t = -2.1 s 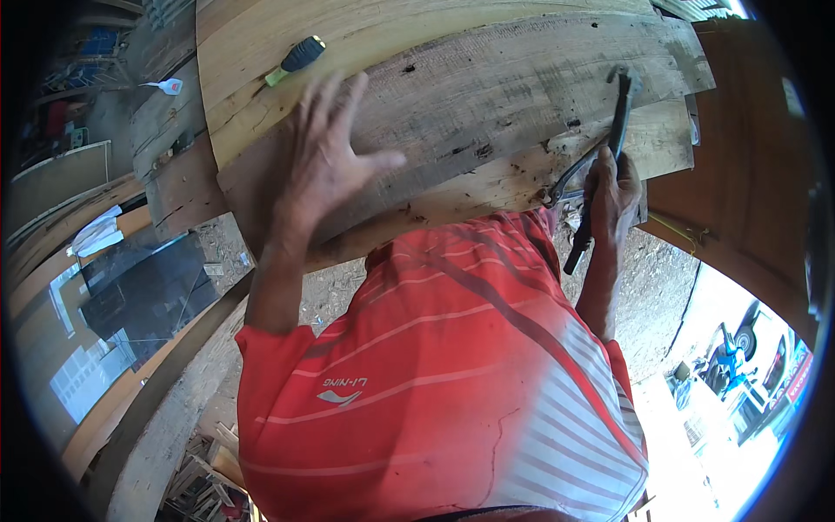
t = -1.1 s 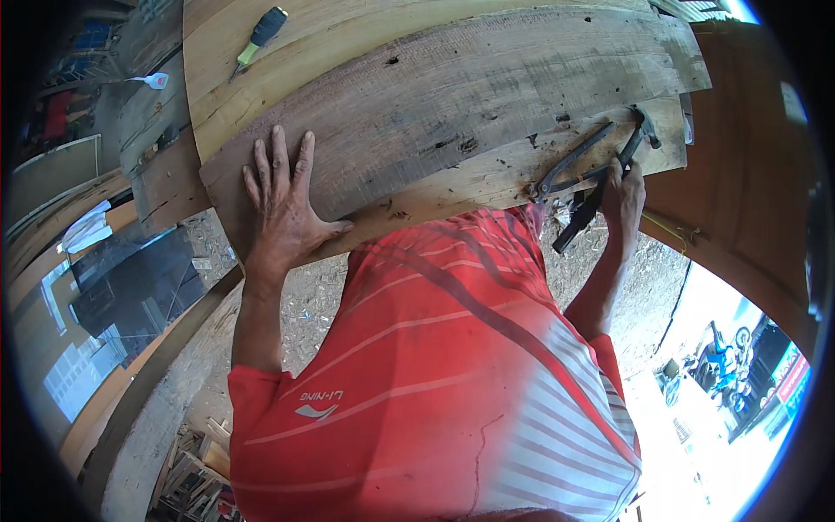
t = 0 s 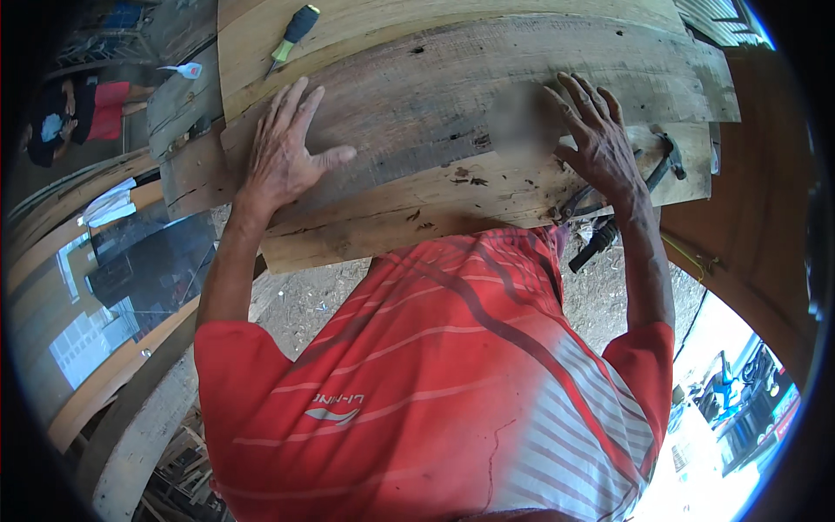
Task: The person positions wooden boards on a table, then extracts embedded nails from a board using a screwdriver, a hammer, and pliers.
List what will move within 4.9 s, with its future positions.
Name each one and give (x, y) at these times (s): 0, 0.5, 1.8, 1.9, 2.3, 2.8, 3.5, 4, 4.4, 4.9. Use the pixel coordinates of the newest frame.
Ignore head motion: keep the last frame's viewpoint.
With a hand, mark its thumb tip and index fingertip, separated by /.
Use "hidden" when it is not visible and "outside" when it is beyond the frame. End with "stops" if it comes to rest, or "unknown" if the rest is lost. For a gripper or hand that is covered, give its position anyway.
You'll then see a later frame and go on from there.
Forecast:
weathered gray wooden plank: (476, 89) (460, 84) outside outside outside (476, 70) (482, 77) (479, 79) (479, 76) (473, 74)
left hand: (342, 147)/(319, 87) (361, 87)/(331, 52) outside outside (411, 12)/outside (419, 143)/(404, 114) (420, 149)/(409, 119) (418, 148)/(409, 119) (418, 148)/(410, 118) (414, 140)/(400, 105)
right hand: (551, 139)/(548, 86) (557, 132)/(550, 95) outside outside outside (552, 117)/(558, 82) (548, 123)/(554, 87) (493, 144)/(485, 103) (488, 138)/(482, 110) (550, 126)/(562, 106)

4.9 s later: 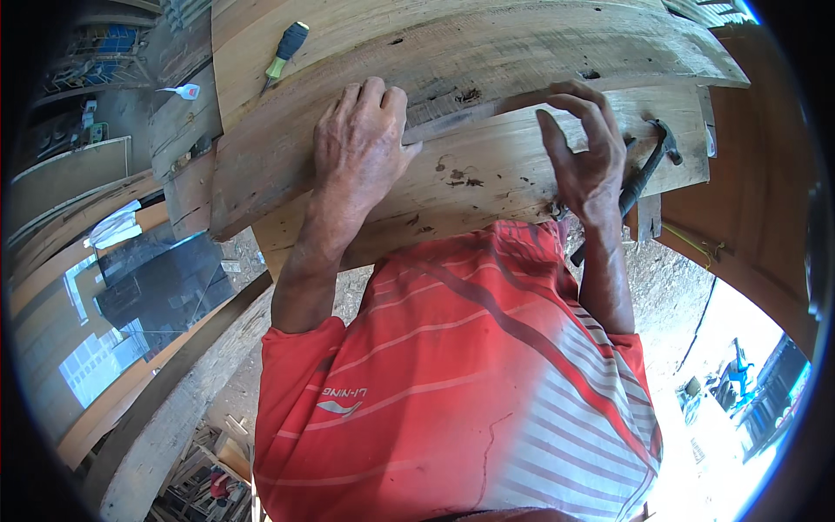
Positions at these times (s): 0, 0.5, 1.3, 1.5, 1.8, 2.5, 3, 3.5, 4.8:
weathered gray wooden plank: (463, 76) (472, 76) (460, 26) outside outside outside (461, 63) (453, 83) (450, 84)
black-handled claw hammer: (637, 187) (630, 194) (657, 188) (637, 163) (605, 159) (584, 156) (597, 157) (557, 171) (581, 152)
left hand: (410, 144)/(394, 111) (411, 141)/(396, 109) (383, 69)/(368, 32) (372, 39)/(352, 15) (375, 36)/(351, 9) (371, 1)/outside (404, 135)/(409, 79) (417, 147)/(418, 94) (420, 142)/(422, 95)
right hand: (542, 120)/(552, 99) (629, 166)/(659, 166) (658, 169)/(666, 155) (623, 164)/(635, 143) (591, 161)/(605, 133) (572, 158)/(582, 131) (590, 166)/(585, 145) (561, 178)/(547, 159) (584, 157)/(567, 140)

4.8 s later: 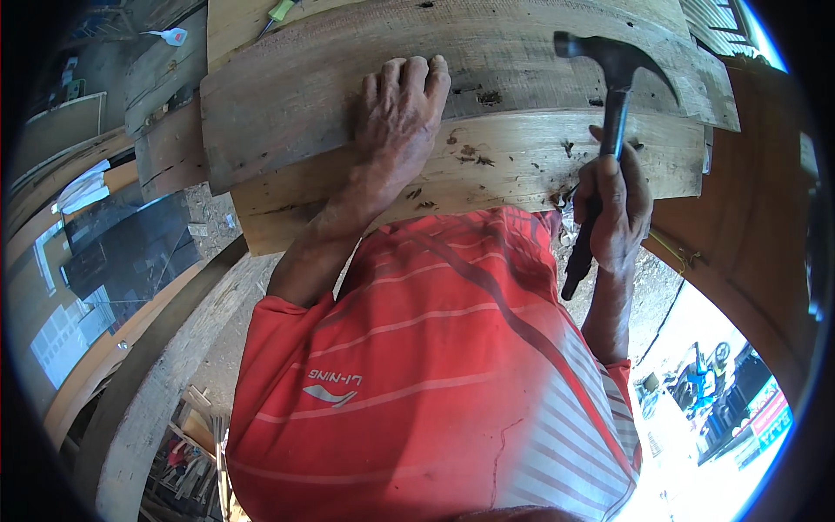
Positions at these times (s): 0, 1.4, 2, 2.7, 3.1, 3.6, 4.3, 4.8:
weathered gray wooden plank: (472, 55) (443, 55) (453, 44) outside (534, 30) (492, 48) (495, 39) (495, 39)
black-handled claw hammer: (609, 150) (621, 106) (659, 122) (653, 162) (651, 154) (651, 173) stops
yellow-green screwdriver with black-wrapped handle: (283, 8) (283, 8) (283, 8) (283, 8) (283, 8) (283, 8) outside outside
left hand: (428, 110)/(441, 61) (436, 99)/(442, 61) (428, 98)/(451, 47) outside (414, 76)/(437, 27) (418, 119)/(435, 72) outside outside
right hand: (612, 155)/(590, 134) (628, 108)/(616, 83) (648, 127)/(658, 115) (649, 163)/(657, 150) (639, 155)/(649, 140) (596, 175)/(603, 150) (594, 180)/(604, 155) (616, 156)/(635, 141)

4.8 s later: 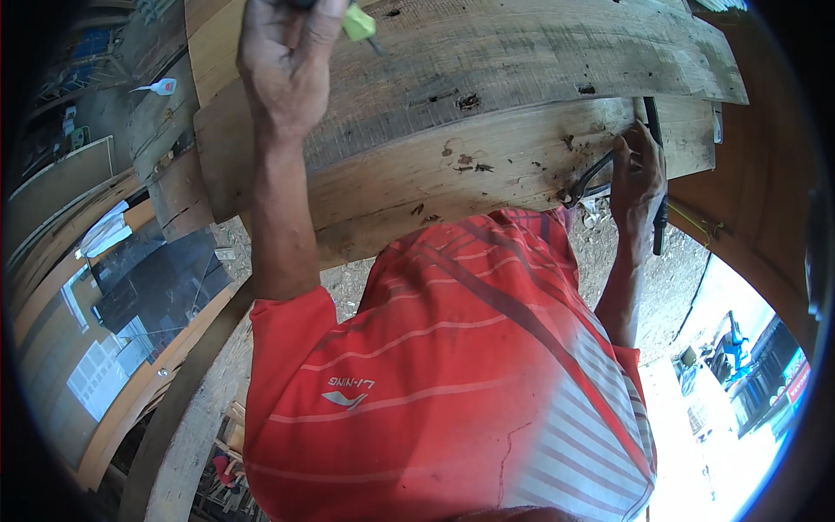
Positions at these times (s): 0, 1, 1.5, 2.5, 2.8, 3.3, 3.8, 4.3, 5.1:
yellow-green screwdriver with black-wrapped handle: (342, 16) (400, 126) (395, 117) (398, 120) (386, 131) (420, 140) (400, 110) (435, 151) (435, 118)
long metal pincer pliers: (590, 180) (590, 180) (590, 180) (590, 180) (590, 180) (590, 180) (597, 189) (629, 180) (530, 235)
left hand: (330, 4)/outside (424, 130)/(379, 103) (397, 123)/(369, 103) (412, 113)/(381, 101) (416, 128)/(389, 101) (402, 126)/(420, 92) (381, 106)/(395, 70) (436, 154)/(440, 105) (494, 169)/(501, 144)
right hand: (621, 143)/(640, 124) (572, 113)/(591, 85) (567, 118)/(588, 89) (618, 113)/(643, 94) (652, 125)/(664, 115) (618, 171)/(605, 139) (612, 194)/(595, 160) (607, 169)/(614, 139) (701, 227)/(578, 154)

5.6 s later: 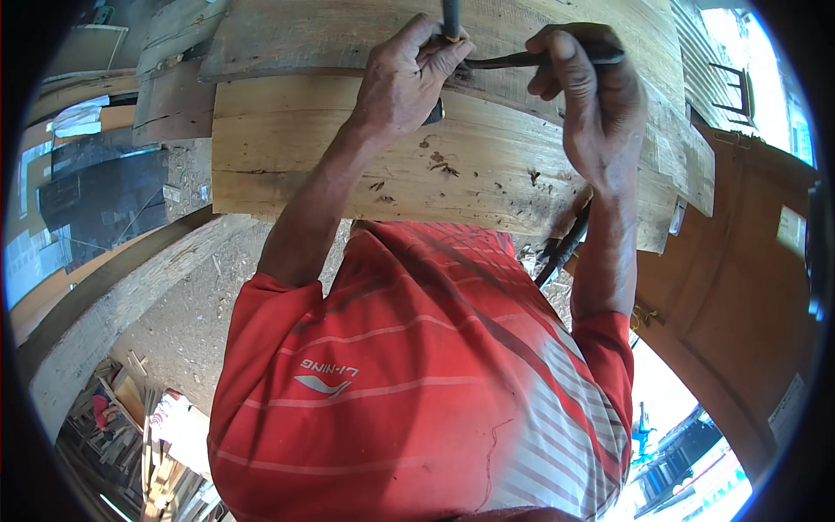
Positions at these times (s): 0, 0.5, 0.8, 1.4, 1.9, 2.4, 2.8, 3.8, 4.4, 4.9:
weathered gray wooden plank: (489, 33) (489, 33) (489, 33) (489, 33) (489, 33) (485, 73) (505, 67) (474, 49) stops
black-handled claw hammer: (571, 235) (571, 235) (571, 235) (571, 235) (571, 235) (571, 235) (571, 235) (571, 235) (581, 228) (582, 222)
long metal pincer pliers: (489, 57) (481, 57) (480, 70) (446, 62) (458, 69) (415, 62) (465, 22) (536, 180) (508, 179) (508, 179)
left hand: (469, 50)/(464, 41) (447, 50)/(446, 46) (448, 63)/(448, 58) (460, 76)/(449, 60) (459, 78)/(453, 62) (463, 103)/(454, 50) (473, 99)/(464, 51) (336, 138)/(325, 145) (335, 131)/(322, 137) (347, 106)/(342, 101)
right hand: (552, 40)/(547, 41) (555, 40)/(537, 38) (504, 47)/(495, 14) (462, 53)/(415, 28) (474, 36)/(451, 56) outside/(398, 6) outside (616, 172)/(568, 149) (594, 182)/(606, 168) (590, 180)/(593, 177)

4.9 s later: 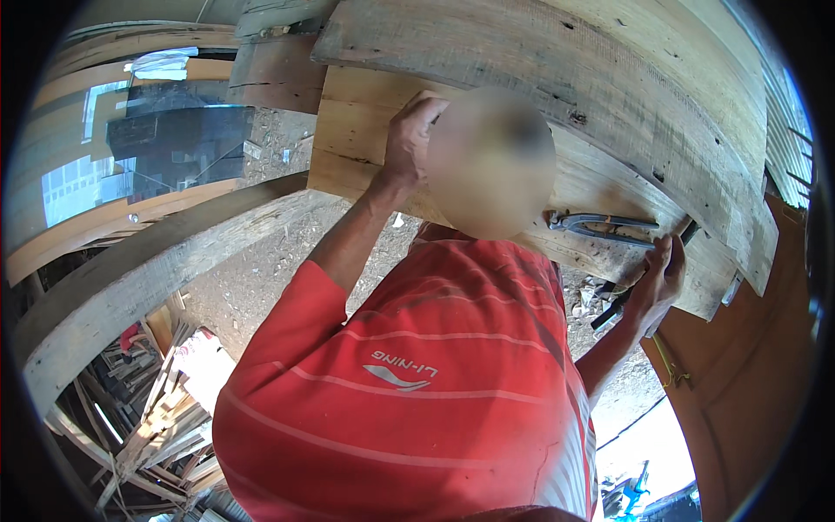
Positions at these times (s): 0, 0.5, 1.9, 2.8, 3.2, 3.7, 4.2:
weathered gray wooden plank: (574, 72) (585, 79) (542, 73) (530, 59) (542, 90) (555, 106) (559, 104)
black-handled claw hammer: (648, 277) (645, 230) stops
yellow-green screwdriver with black-wrapped handle: (515, 141) (515, 141) (502, 175) (364, 103) (378, 115) (626, 163) (681, 256)
left hand: (462, 120)/(457, 113) (423, 56)/(427, 54) (353, 122)/(366, 104) (307, 117)/(305, 98) (297, 117)/(298, 98) (306, 101)/(297, 99) (305, 82)/(309, 86)
right hand: (665, 240)/(668, 236) (682, 198)/(676, 190) (523, 194)/(513, 165) (388, 109)/(381, 94) (387, 125)/(388, 110) (615, 171)/(623, 164) (672, 252)/(680, 261)

